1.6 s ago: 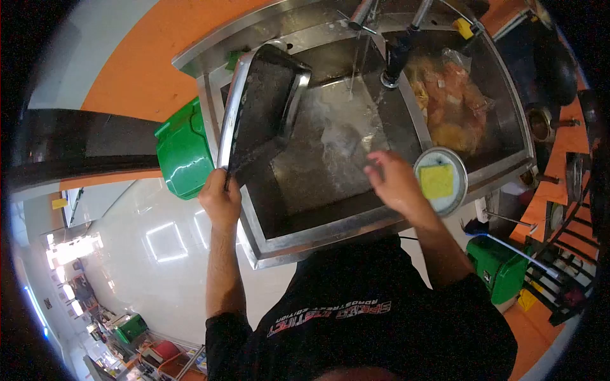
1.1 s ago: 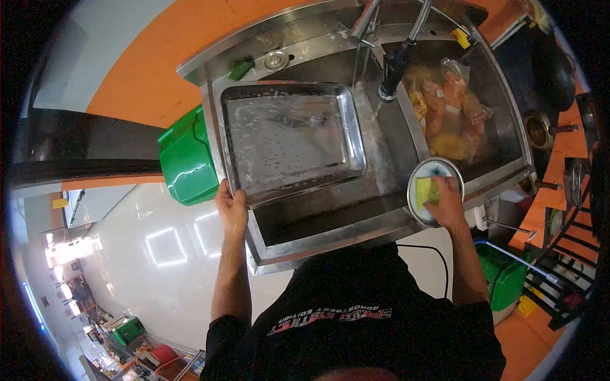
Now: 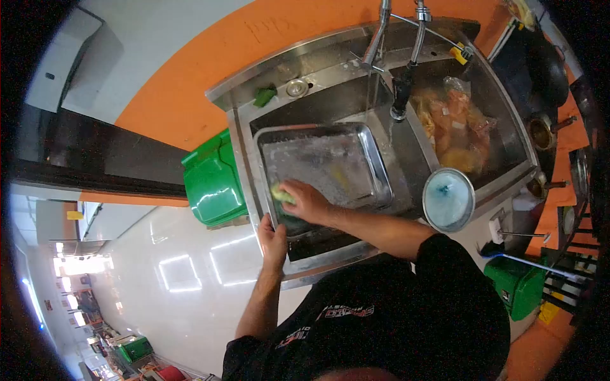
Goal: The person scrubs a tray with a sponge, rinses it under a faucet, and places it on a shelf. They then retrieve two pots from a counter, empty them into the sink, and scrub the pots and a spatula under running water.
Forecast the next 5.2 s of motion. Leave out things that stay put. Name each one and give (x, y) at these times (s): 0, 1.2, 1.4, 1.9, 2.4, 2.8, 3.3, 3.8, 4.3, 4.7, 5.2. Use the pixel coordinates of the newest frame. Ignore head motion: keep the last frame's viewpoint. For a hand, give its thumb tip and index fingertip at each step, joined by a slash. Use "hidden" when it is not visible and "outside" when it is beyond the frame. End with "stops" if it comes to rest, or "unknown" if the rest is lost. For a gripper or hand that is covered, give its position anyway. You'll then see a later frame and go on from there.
stainless steel tray: (322, 173) (329, 145) (326, 146) (290, 139) (362, 129) (377, 134) (355, 126) (325, 146) (373, 127) (364, 141) (339, 155)
yellow sponge: (281, 193) (448, 201) (448, 194) stops
black spray nozzle on hose: (401, 93) (401, 93) (401, 93) (401, 93) (401, 93) (401, 93) (401, 93) (401, 93) (401, 93) (401, 93) (391, 80)
left hand: (282, 223)/(283, 213) (298, 201)/(292, 187) (293, 206)/(287, 190) (279, 212)/(274, 198) (332, 165)/(318, 154) (395, 101)/(393, 84) (305, 157)/(293, 150) (293, 190)/(288, 184) (334, 143)/(313, 129) (337, 114)/(328, 113) (302, 142)/(294, 146)
right hand: (285, 203)/(282, 188) (461, 201)/(465, 189) (429, 171)/(435, 157) (353, 111)/(356, 110) (393, 77)/(391, 61) (398, 80)/(395, 63) (384, 76)/(381, 67) (359, 51)/(355, 58) (398, 90)/(392, 85) (409, 110)/(403, 99) (371, 94)/(366, 78)

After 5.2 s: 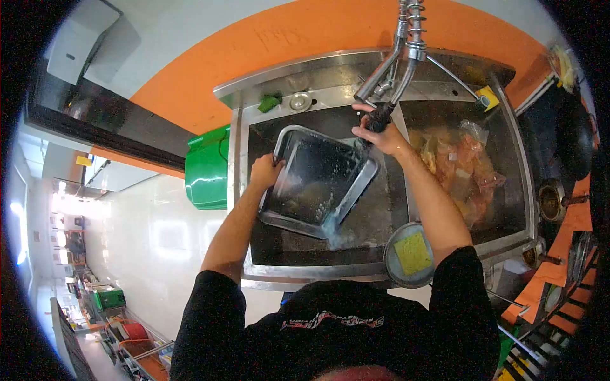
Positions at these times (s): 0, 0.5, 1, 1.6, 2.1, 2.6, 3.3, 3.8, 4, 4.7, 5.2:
stainless steel tray: (316, 181) (313, 190) (314, 184) (310, 184) (296, 165) (283, 165) (280, 167) (321, 195) (325, 197) (311, 205) (303, 206)
black spray nozzle on hose: (376, 122) (361, 127) (342, 122) (311, 147) (312, 165) (339, 153) (352, 132) (313, 158) (301, 162) (310, 176) (332, 145)
left hand: (284, 160)/(276, 162) (280, 172)/(274, 167) (276, 170)/(275, 166) (286, 153)/(286, 149) (267, 154)/(267, 148) (242, 164)/(242, 157) (243, 178)/(240, 171) (294, 194)/(302, 177) (306, 197)/(315, 179) (327, 221)/(345, 220) (303, 220)/(313, 215)
right hand: (354, 131)/(356, 112) (356, 101)/(356, 114) (349, 90)/(345, 99) (321, 111)/(318, 125) (312, 129)/(313, 149) (354, 118)/(353, 120) (373, 98)/(366, 106) (307, 103)/(323, 128) (299, 112)/(310, 139) (314, 133)/(320, 144) (328, 116)/(333, 121)

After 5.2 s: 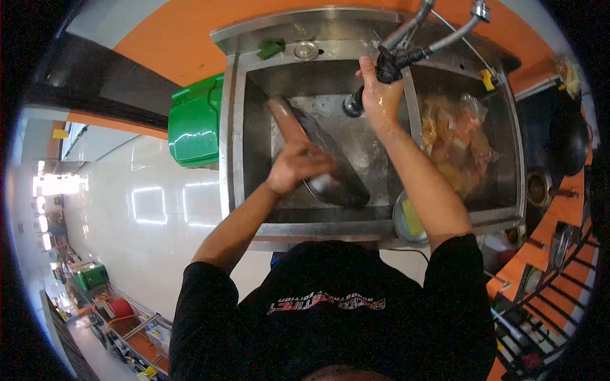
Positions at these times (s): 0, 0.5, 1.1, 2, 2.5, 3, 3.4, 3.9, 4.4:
stainless steel tray: (319, 152) (324, 142) (324, 147) (317, 142) (319, 140) (316, 123) (308, 113) (305, 123) (305, 125)
yellow sponge: (412, 217) (412, 217) (425, 206) (365, 152) (386, 152) (427, 183) (418, 225) stops
black spray nozzle on hose: (373, 84) (418, 97) stops
left hand: (317, 168)/(331, 163) (280, 136)/(283, 122) (276, 139)/(284, 123) (269, 137)/(274, 120) (263, 133)/(269, 115) (265, 118)/(264, 113) (263, 115)/(261, 106) (259, 134)/(253, 119) (266, 127)/(263, 118)
right hand: (362, 57)/(364, 64) (421, 204)/(438, 185) (422, 210)/(435, 189) (370, 158)/(375, 143) (384, 156)/(388, 144) (422, 186)/(437, 171) (402, 151)/(407, 142) (391, 39)/(389, 39) (377, 87)/(374, 89)

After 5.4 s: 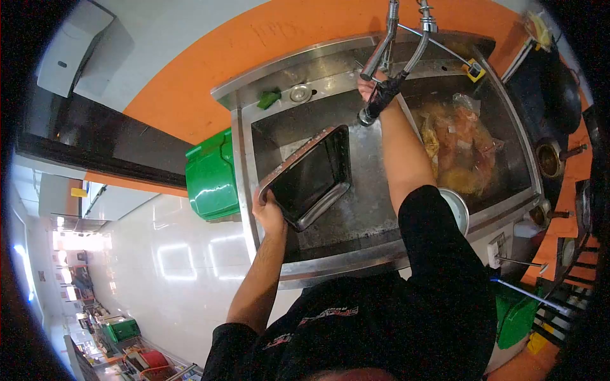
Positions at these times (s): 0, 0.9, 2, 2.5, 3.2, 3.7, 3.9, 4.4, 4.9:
stainless steel tray: (308, 178) (322, 162) (345, 165) (332, 169) (310, 166) (320, 165) (321, 152) (307, 139) (279, 142)
black spray nozzle on hose: (380, 99) (388, 131) (356, 126) (359, 125) (368, 97) (344, 103) (338, 106) (361, 115) (377, 101)
left hand: (271, 189)/(268, 181) (286, 181)/(283, 164) (310, 168)/(310, 148) (305, 155)/(299, 135) (268, 177)/(273, 175) (270, 188)/(276, 187) (277, 183)/(282, 179) (268, 173)/(276, 166) (245, 183)/(236, 173)
right hand: (371, 65)/(373, 74) (374, 116)/(380, 118) (337, 104)/(349, 115) (339, 101)/(347, 118) (365, 71)/(359, 81) (332, 79)/(331, 90) (324, 82)/(324, 92) (362, 87)/(358, 102) (376, 75)/(370, 85)

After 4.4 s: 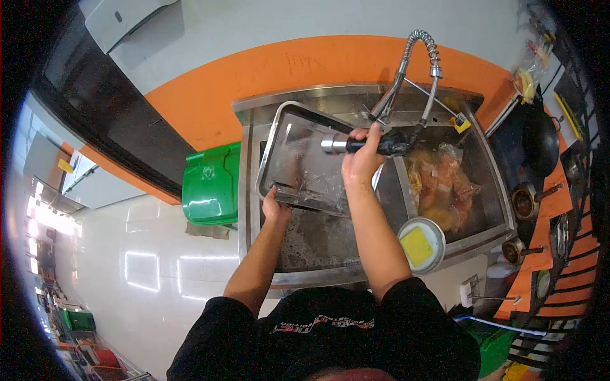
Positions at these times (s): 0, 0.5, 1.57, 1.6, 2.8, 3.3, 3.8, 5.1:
stainless steel tray: (315, 162) (297, 156) (292, 143) (293, 144) (287, 163) (313, 210) (315, 215) (305, 187)
black spray nozzle on hose: (370, 144) (381, 135) (373, 154) (372, 155) (371, 151) (312, 180) (349, 162) (408, 147)
left hand: (276, 185)/(282, 180) (261, 184)/(254, 175) (232, 180)/(235, 173) (232, 181)/(236, 173) (240, 188)/(243, 181) (299, 206)/(307, 191) (313, 230)/(329, 222) (246, 145)/(249, 153)
right hand: (376, 122)/(371, 132) (386, 116)/(380, 122) (375, 129)/(373, 142) (374, 129)/(373, 140) (394, 127)/(392, 136) (345, 142)/(353, 150) (364, 135)/(368, 134) (370, 155)/(362, 156)

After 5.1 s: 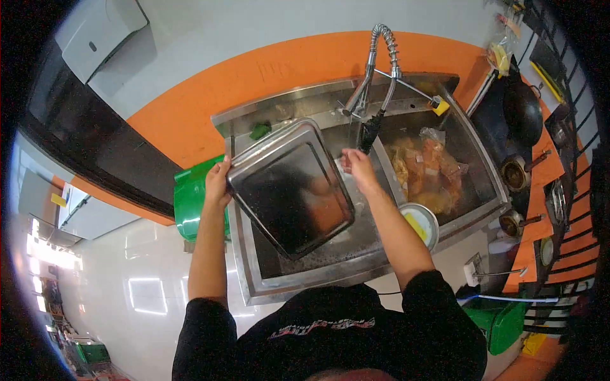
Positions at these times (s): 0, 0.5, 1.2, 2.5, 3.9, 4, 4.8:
stainless steel tray: (290, 189) (295, 174) (318, 194) (302, 199) (272, 165) (276, 159) (531, 221)
black spray nozzle on hose: (370, 131) (370, 131) (370, 131) (304, 150) (401, 144) (401, 144) hidden
left hand: (227, 155)/(232, 162) (237, 170)/(245, 173) (280, 146)/(281, 154) (257, 186)/(273, 187) (188, 211)/(207, 194) (194, 209)/(214, 193) (459, 200)/(464, 182)
right hand: (350, 148)/(342, 151) (324, 106)/(324, 111) (315, 133)/(311, 129) (318, 119)/(319, 123) (364, 175)/(340, 185) (377, 178)/(350, 188) (536, 273)/(525, 270)

